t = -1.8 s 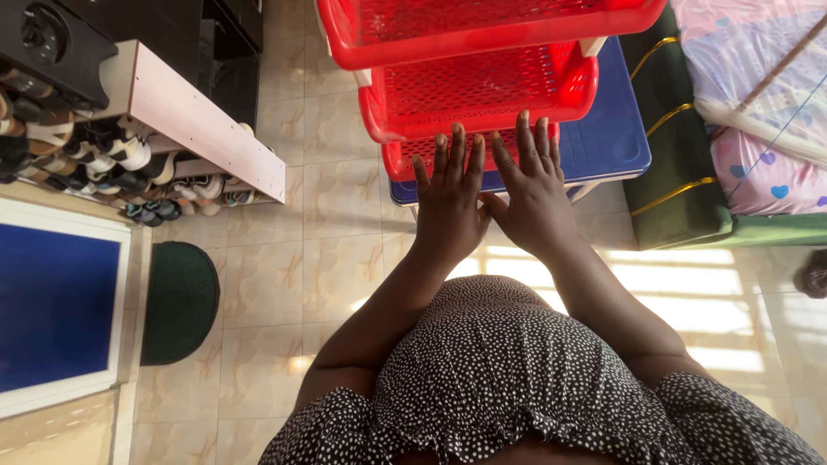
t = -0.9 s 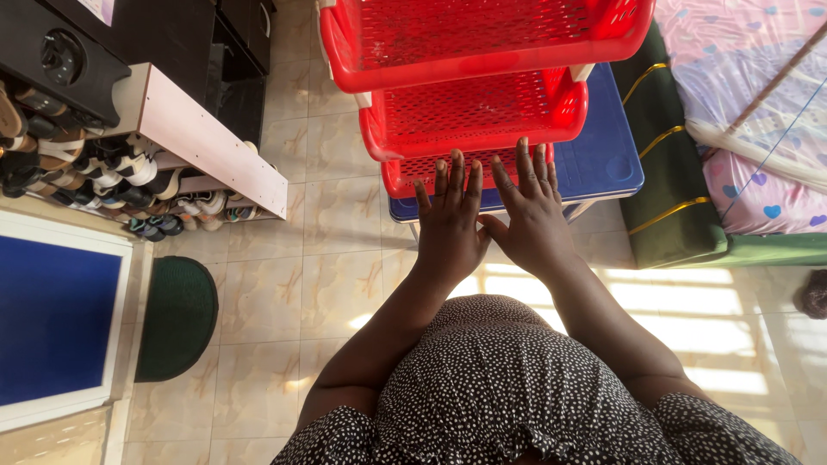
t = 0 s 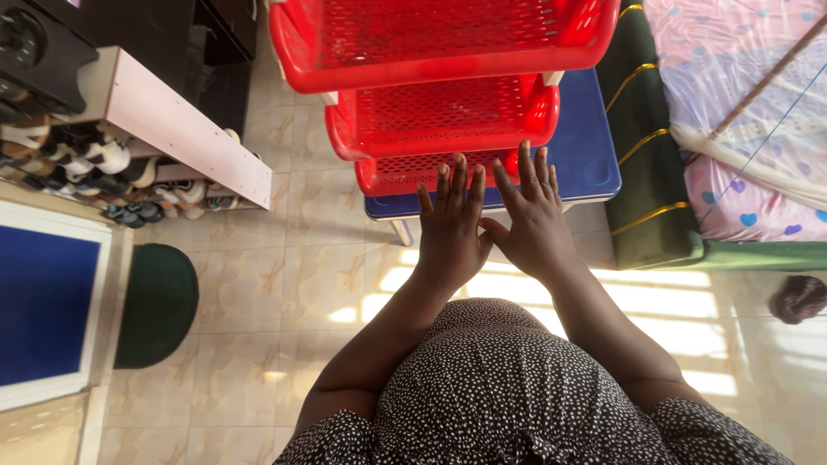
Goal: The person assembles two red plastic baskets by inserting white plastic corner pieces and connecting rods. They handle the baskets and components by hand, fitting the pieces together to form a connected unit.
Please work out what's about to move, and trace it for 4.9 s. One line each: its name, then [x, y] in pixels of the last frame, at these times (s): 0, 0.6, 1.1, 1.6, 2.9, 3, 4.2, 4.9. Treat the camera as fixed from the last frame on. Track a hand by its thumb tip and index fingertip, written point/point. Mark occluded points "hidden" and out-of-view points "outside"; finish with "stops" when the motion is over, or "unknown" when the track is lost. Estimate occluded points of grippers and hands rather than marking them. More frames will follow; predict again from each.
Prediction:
red plastic tiered basket rack with white posts: [442, 78] [442, 78] [442, 78] [442, 78] outside outside outside outside
left hand: [495, 227]/[477, 169] [495, 161]/[481, 99] [446, 71]/[440, 18] [530, 11]/outside [489, 38]/[487, 15] [483, 45]/[482, 19] outside outside
right hand: [484, 222]/[495, 161] [481, 153]/[493, 97] [478, 44]/outside outside [524, 12]/outside [511, 27]/outside [506, 64]/[529, 26] [564, 35]/[558, 14]

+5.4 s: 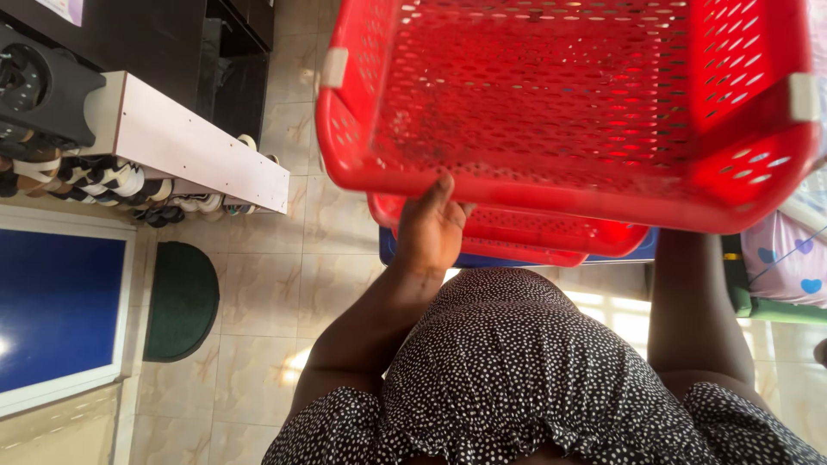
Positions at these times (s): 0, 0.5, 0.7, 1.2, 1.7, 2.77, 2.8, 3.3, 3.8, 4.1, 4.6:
red plastic tiered basket rack with white posts: [543, 97] [555, 104] [567, 104] [572, 102] [555, 94] [547, 84] [550, 84] [568, 85] [532, 80] [513, 86] [477, 98]
left hand: [441, 178]/[447, 165] [466, 257]/[484, 211] [473, 308]/[482, 270] [341, 198]/[352, 188] [390, 121]/[408, 107] [413, 138]/[419, 113] [410, 140]/[418, 113] [399, 164]/[388, 126] [403, 208]/[392, 194] [626, 239]/[622, 195] [797, 205]/outside
right hand: [698, 120]/[703, 81] [711, 134]/[726, 99] [713, 149]/[732, 116] [706, 210]/[767, 182] [414, 221]/[416, 150] [420, 198]/[410, 139] [419, 198]/[409, 138] [459, 217]/[478, 156] [679, 178]/[729, 153] outside/[816, 122] [650, 182]/[647, 153]

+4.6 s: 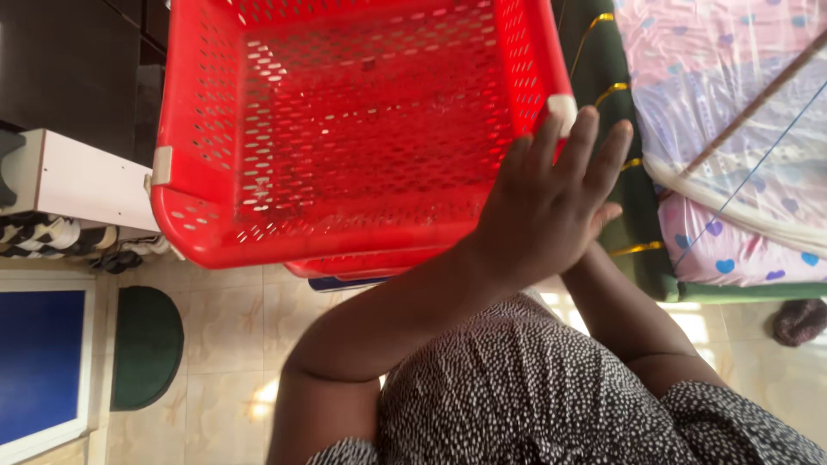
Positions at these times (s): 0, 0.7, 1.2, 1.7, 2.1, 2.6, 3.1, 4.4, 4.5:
red plastic tiered basket rack with white posts: [364, 123] [364, 113] [364, 104] [366, 111] [376, 100] [383, 98] [436, 109] [456, 128] [458, 128]
left hand: [613, 211]/[622, 127] [611, 160]/[569, 144] [615, 155]/[561, 141] [619, 172]/[563, 151] [555, 228]/[574, 162] [443, 267]/[469, 206] [362, 274]/[386, 238] [404, 261]/[408, 217] [420, 245]/[421, 219]
right hand: [529, 190]/[526, 162] [518, 157]/[517, 133] [512, 163]/[513, 138] [503, 182]/[507, 155] [474, 224]/[476, 195] [450, 251]/[442, 224] [401, 256]/[394, 250] [390, 248]/[410, 215] [397, 246]/[415, 219]

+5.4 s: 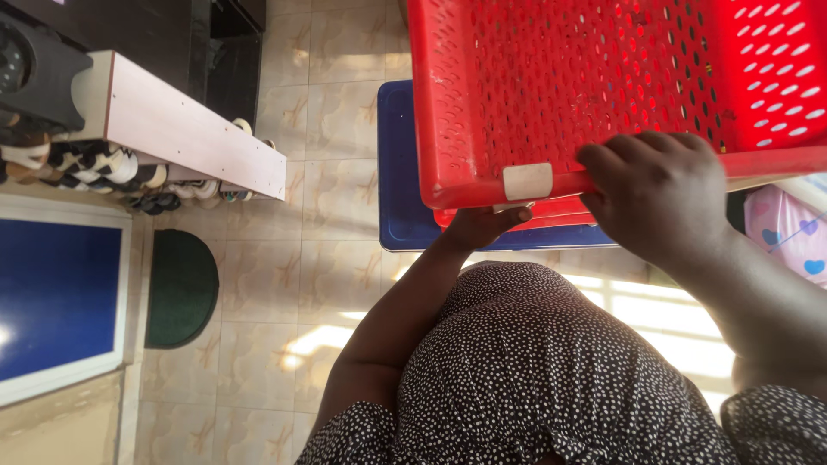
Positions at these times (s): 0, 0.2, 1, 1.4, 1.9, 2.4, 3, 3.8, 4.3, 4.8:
red plastic tiered basket rack with white posts: [601, 84] [592, 85] [597, 73] [599, 72] [606, 76] [595, 84] [597, 92] [600, 97] [592, 97] [585, 102]
left hand: [527, 216]/[529, 192] [530, 215]/[530, 192] [533, 221]/[531, 201] [527, 223]/[525, 186] [536, 212]/[537, 189] [527, 204]/[521, 186] [525, 208]/[520, 182] [523, 211]/[518, 195] [516, 213]/[508, 198] [516, 209]/[510, 191]
right hand: [583, 181]/[591, 167] [589, 178]/[606, 174] [588, 177]/[612, 178] [587, 185]/[599, 168] [597, 178]/[593, 201] [589, 137]/[563, 142] [636, 139]/[601, 118] [654, 147]/[609, 130] [564, 266]/[562, 256] [553, 176]/[572, 148]

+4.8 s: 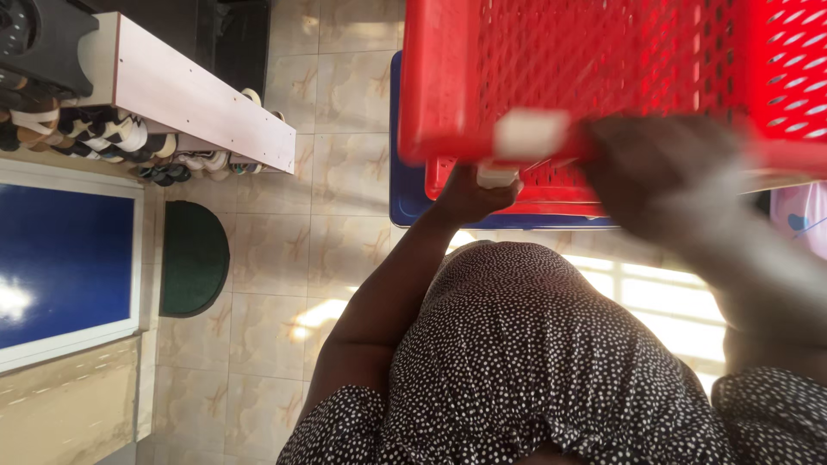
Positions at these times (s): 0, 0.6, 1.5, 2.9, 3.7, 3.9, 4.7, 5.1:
red plastic tiered basket rack with white posts: [594, 71] [622, 63] [582, 67] [543, 114] [566, 107] [549, 91] [532, 85] [521, 70]
left hand: [518, 188]/[513, 169] [517, 189]/[513, 165] [701, 280]/[674, 251] [640, 269]/[640, 230] [596, 256]/[592, 204] [641, 290]/[640, 230] [633, 261]/[638, 238] [633, 257]/[630, 232]
right hand: [554, 150]/[575, 119] [591, 200]/[616, 133] [663, 187]/[676, 171] [709, 284]/[668, 203] [802, 258]/[718, 192] outside/[816, 114] outside [603, 205]/[571, 181]

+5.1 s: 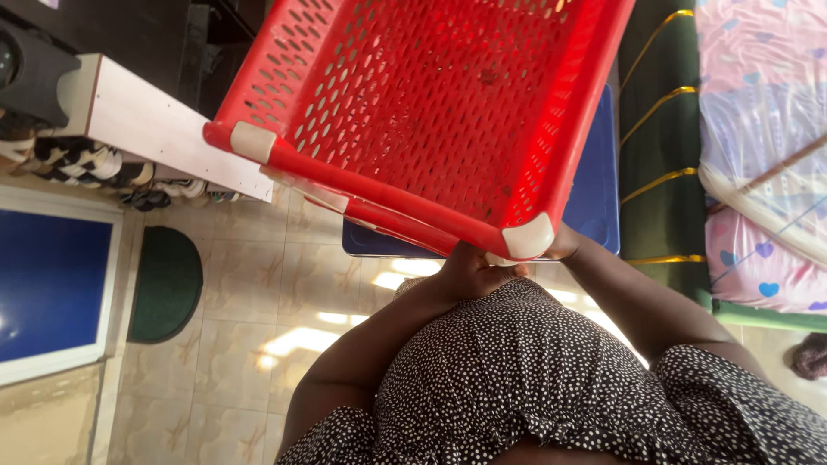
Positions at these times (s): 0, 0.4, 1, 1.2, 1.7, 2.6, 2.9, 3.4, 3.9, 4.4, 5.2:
red plastic tiered basket rack with white posts: [429, 103] [423, 104] [418, 106] [426, 114] [423, 131] [547, 89] [523, 78] [511, 85] [489, 94] [473, 93] [475, 72]
left hand: [526, 272]/[527, 250] [500, 280]/[511, 240] [472, 272]/[475, 242] [492, 267]/[495, 238] [499, 265]/[490, 242] [462, 223]/[445, 198] [434, 210]/[424, 196] [401, 195]/[404, 187] [379, 195]/[327, 183] [476, 232]/[453, 229] [695, 178]/[739, 106]
right hand: [511, 226]/[487, 204] [507, 292]/[482, 260] [480, 298]/[456, 267] [534, 220]/[518, 207] [497, 138]/[484, 141] [497, 195]/[487, 188] [523, 182]/[514, 181] [617, 185]/[666, 179] [633, 169]/[663, 161] [628, 178]/[666, 152] [596, 179]/[612, 154]

